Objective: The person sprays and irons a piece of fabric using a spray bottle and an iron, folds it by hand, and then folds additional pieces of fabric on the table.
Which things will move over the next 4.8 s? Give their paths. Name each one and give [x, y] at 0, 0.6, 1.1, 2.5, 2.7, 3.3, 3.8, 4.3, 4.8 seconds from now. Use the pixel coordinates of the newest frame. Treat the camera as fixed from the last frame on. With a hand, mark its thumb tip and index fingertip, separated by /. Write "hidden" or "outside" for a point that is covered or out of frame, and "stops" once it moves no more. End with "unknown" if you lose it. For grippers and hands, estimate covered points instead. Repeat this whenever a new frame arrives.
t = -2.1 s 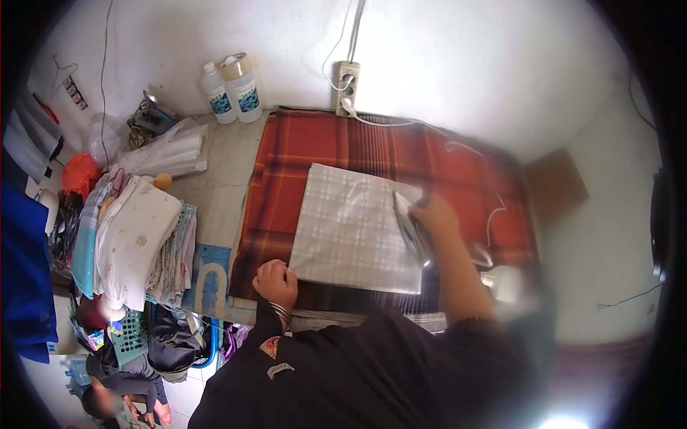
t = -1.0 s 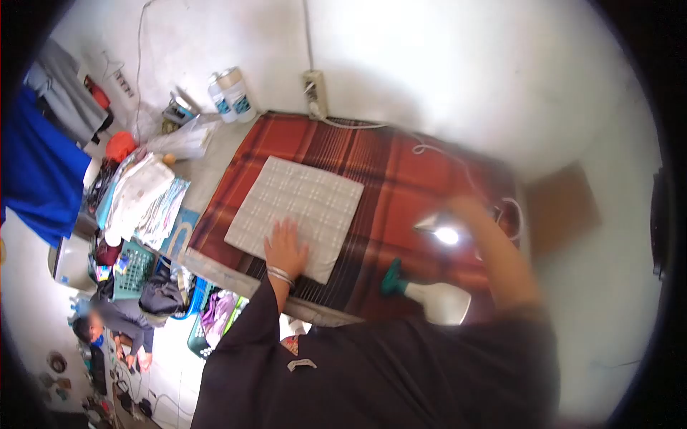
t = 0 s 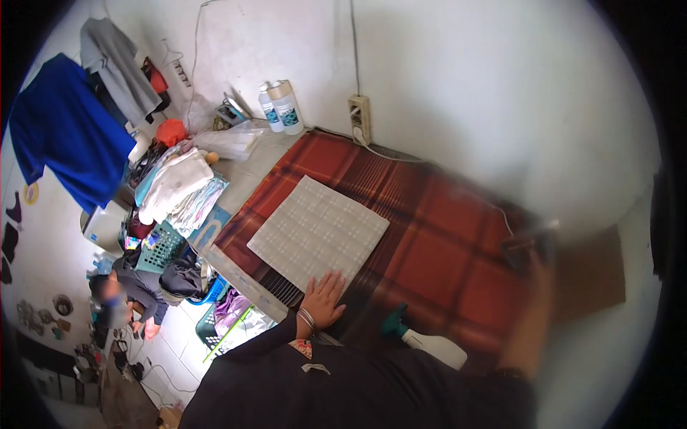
white spray bottle with green nozzle: [429, 345] [461, 354] [516, 341] [510, 347] stops
light grey checked fabric: [318, 236] [318, 236] [318, 240] [354, 238] [345, 247] stops
left hand: [343, 306]/[341, 279] [299, 289]/[288, 274] [265, 248]/[256, 243] [285, 261]/[294, 270] [281, 266]/[284, 269] [242, 259]/[247, 242] [144, 200]/[143, 202] [136, 184]/[141, 189] [143, 192]/[146, 195]
right hand: [535, 251]/[544, 241] [458, 338]/[470, 323] [523, 344]/[535, 336] [423, 199]/[431, 197] [388, 221]/[404, 207] [332, 251]/[341, 230] [334, 252]/[346, 237] [331, 252]/[344, 240] [321, 252]/[334, 238]

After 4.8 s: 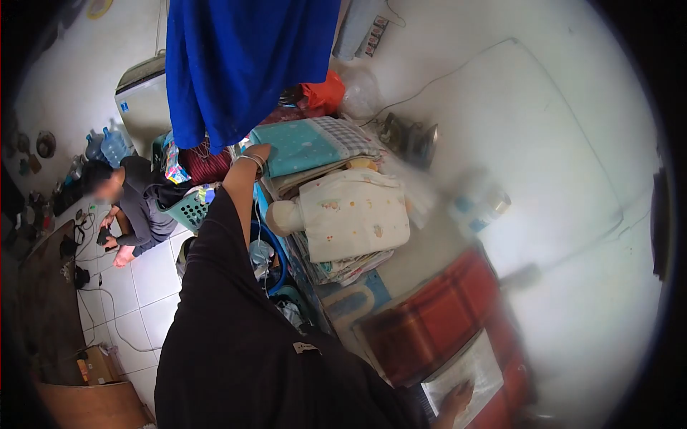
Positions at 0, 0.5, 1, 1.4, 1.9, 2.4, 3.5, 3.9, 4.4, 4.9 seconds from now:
turquoise dotted fabric with gingham border: [309, 146] [320, 139] [442, 88] [552, 301] [556, 393] [512, 396] [466, 381] stops
left hand: [265, 147]/[265, 152] [278, 122]/[287, 127] [456, 43]/[456, 53] [581, 263]/[584, 270] [581, 391]/[577, 397] [568, 398]/[561, 392] [469, 358]/[457, 357] [447, 376]/[436, 374] [443, 379]/[434, 378] [435, 380]/[427, 379]
right hand: [458, 387]/[470, 381] [458, 387]/[470, 382] [460, 383]/[466, 378] [492, 416]/[469, 393] [523, 416]/[511, 398] outside/[511, 421] [474, 416]/[479, 412] [482, 412]/[488, 407] [497, 397]/[510, 392] [483, 355]/[493, 344]

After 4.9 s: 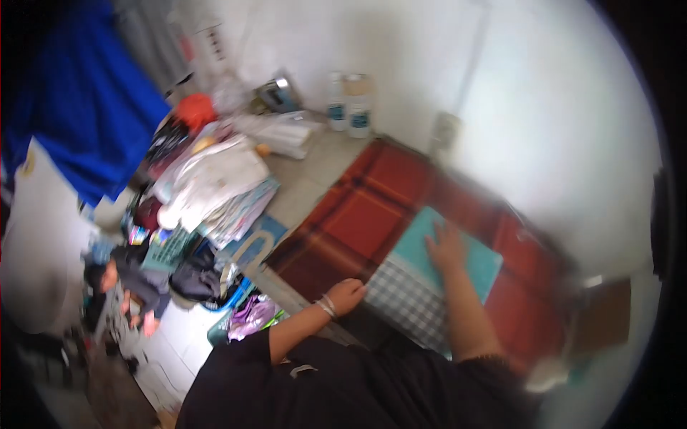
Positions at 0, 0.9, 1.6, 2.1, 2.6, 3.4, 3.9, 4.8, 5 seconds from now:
white and pink cartoon print fabric: [199, 145] [199, 145] [156, 150] [156, 78] [339, 188] [442, 271] [435, 284] [435, 279] [435, 279]
left hand: [365, 289]/[361, 292] [156, 188]/[166, 190] [155, 145]/[163, 142] [142, 66]/[154, 63] [234, 145]/[270, 157] [387, 251]/[397, 250] [404, 283]/[407, 266] [380, 286]/[376, 280] [375, 291]/[369, 286]
right hand: [428, 239]/[439, 221] [441, 263]/[448, 257] [388, 240]/[393, 232] [377, 234]/[385, 220] [360, 216]/[374, 158] [490, 282]/[466, 269] [485, 289]/[479, 279] [476, 301]/[477, 300] [484, 301]/[479, 300]

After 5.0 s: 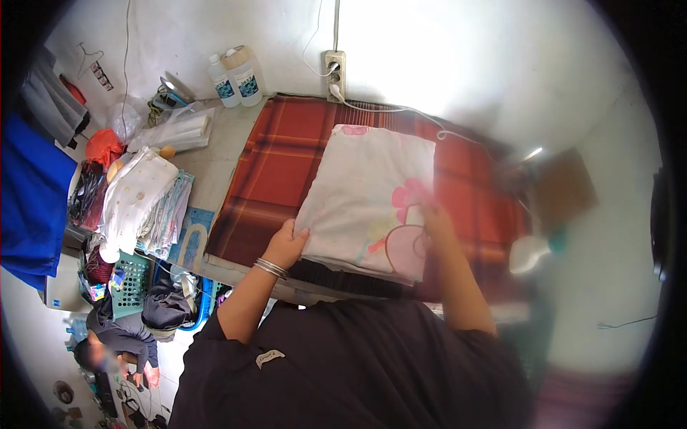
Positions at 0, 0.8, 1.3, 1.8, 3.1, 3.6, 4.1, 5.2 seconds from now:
white and pink cartoon print fabric: [368, 201] [370, 201] [371, 199] [374, 195] [383, 135] [379, 164] [376, 167] [370, 178]
left hand: [308, 230]/[303, 229] [321, 207]/[320, 206] [315, 224]/[326, 211] [355, 164]/[367, 153] [398, 116]/[401, 111] [369, 139]/[379, 142] [340, 117]/[350, 121] [368, 146]/[364, 123]
right hand: [424, 202]/[420, 204] [420, 223]/[422, 222] [410, 249]/[412, 235] [415, 229]/[445, 181] [426, 114]/[413, 101] [399, 176]/[384, 155] [405, 184]/[397, 170] [382, 192]/[382, 167]

